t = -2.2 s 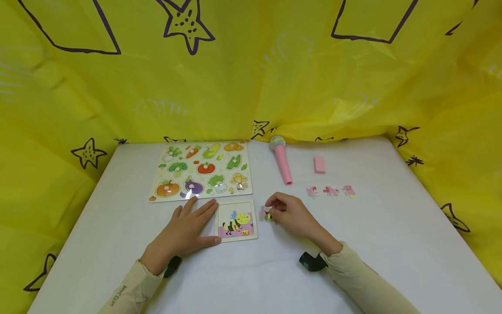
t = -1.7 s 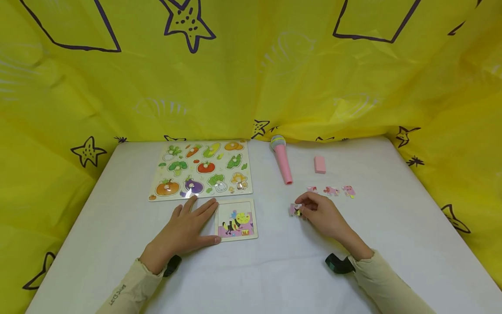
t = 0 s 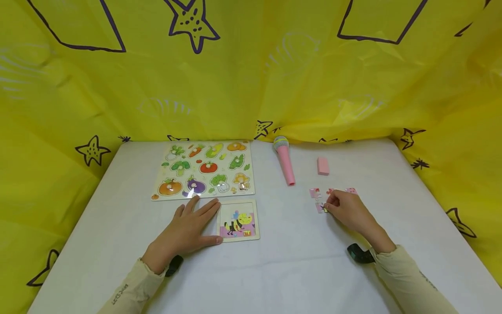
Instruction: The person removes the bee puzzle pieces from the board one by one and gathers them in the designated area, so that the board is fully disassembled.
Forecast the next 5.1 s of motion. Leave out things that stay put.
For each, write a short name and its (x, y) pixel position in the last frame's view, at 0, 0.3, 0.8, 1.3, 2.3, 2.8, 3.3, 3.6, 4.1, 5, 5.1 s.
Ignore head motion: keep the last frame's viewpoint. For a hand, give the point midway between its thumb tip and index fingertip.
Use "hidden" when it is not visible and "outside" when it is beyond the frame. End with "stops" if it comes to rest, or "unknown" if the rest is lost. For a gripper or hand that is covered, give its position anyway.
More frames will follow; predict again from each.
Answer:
right hand: (331, 208) (331, 207) (312, 200) (285, 199) (239, 219) (236, 222) (237, 222) (237, 222) (238, 217) stops

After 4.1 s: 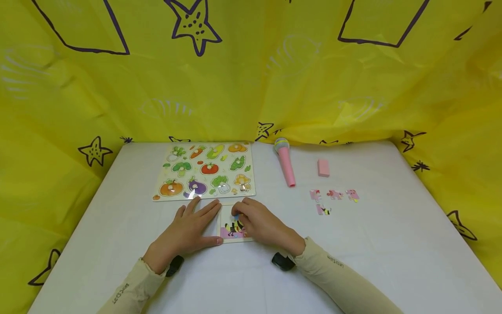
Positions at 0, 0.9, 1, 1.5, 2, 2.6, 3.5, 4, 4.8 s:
puzzle piece with blue wing and stripes: (237, 222) (238, 221) (238, 221) (245, 221) (258, 219) (271, 217) (295, 215) (307, 214) (322, 213)
right hand: (239, 218) (239, 216) (239, 216) (247, 215) (259, 212) (274, 210) (299, 208) (311, 208) (327, 206)

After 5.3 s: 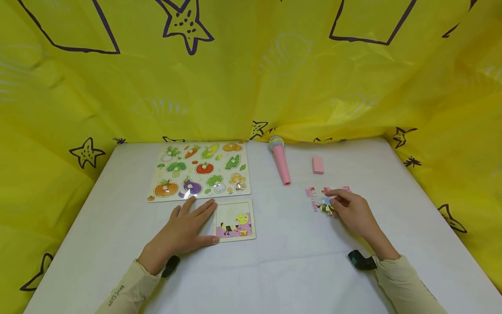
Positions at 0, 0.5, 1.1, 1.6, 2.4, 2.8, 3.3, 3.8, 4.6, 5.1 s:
right hand: (333, 199) (338, 200) (341, 203) (341, 203) (302, 202) (269, 208) (249, 217) (247, 222) stops

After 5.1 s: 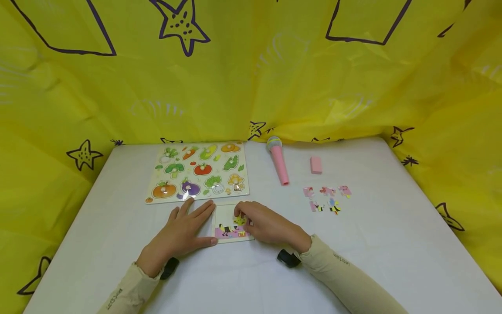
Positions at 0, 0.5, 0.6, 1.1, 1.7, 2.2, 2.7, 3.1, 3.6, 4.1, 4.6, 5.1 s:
puzzle piece with yellow bee face: (239, 220) (239, 220) (239, 219) (242, 216) (261, 210) (281, 206) (296, 205) (305, 205) (319, 202) (338, 200) (350, 201) (348, 203)
right hand: (242, 223) (242, 221) (242, 220) (247, 217) (267, 209) (286, 205) (303, 204) (313, 203) (328, 200) (347, 199) (359, 200) (357, 202)

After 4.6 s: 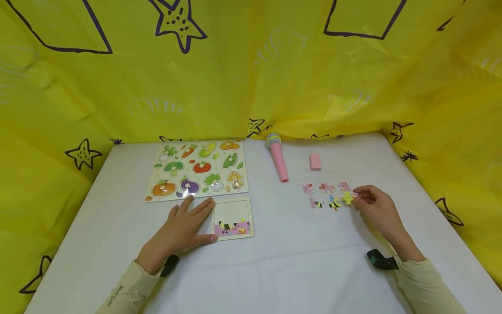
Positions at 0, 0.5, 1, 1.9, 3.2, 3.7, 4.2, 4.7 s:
right hand: (358, 196) (356, 198) (355, 199) (297, 193) (226, 226) (227, 227) (223, 227) (222, 224)

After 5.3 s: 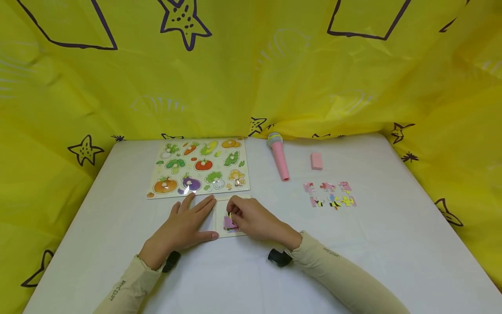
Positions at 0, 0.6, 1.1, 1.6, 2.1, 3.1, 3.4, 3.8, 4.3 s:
purple corner puzzle piece: (229, 222) (242, 216) (254, 213) (269, 213) (285, 212) (313, 209) (319, 212) stops
right hand: (234, 216) (246, 211) (258, 208) (273, 207) (291, 208) (319, 205) (326, 209) (327, 212) (327, 214)

